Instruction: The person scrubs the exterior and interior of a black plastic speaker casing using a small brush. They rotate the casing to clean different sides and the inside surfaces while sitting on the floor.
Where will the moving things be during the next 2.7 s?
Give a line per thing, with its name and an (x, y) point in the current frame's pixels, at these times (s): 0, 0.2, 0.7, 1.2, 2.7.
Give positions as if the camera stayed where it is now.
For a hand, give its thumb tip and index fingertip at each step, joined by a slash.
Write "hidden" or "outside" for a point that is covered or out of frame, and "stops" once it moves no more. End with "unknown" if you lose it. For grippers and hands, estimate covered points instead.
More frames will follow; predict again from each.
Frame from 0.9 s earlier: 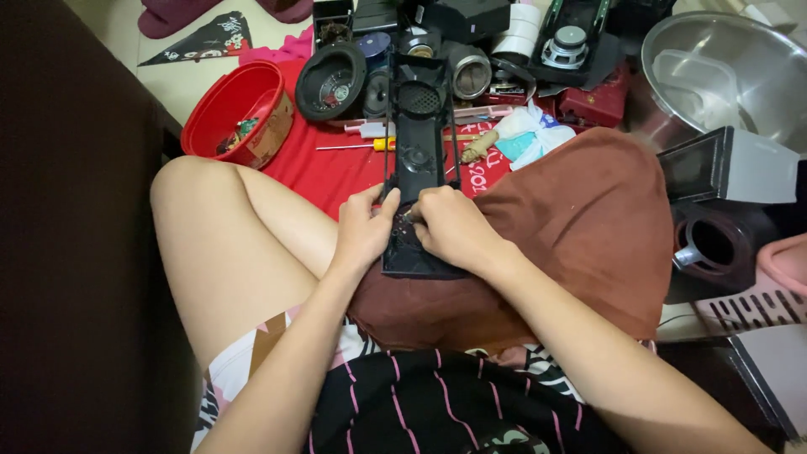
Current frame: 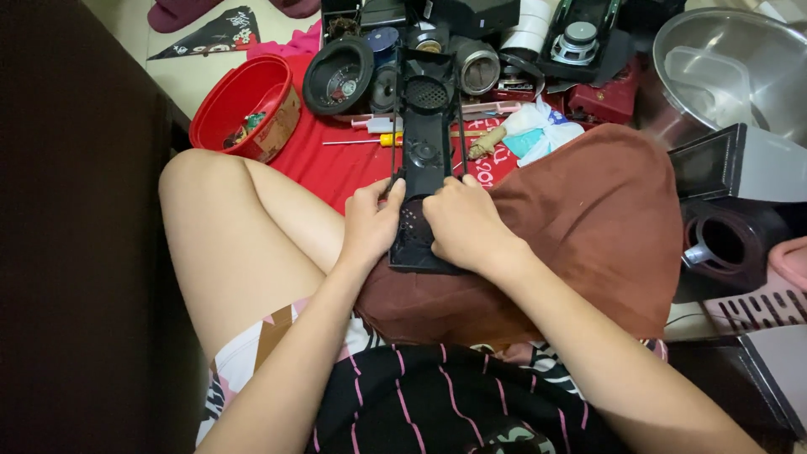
small yellow and black scrubbing pad: hidden hidden (480, 178) (465, 206) (425, 240)
right hand: (442, 237)/(441, 223) (449, 244)/(444, 238) (491, 184)/(484, 170) (467, 212)/(471, 181) (425, 242)/(429, 233)

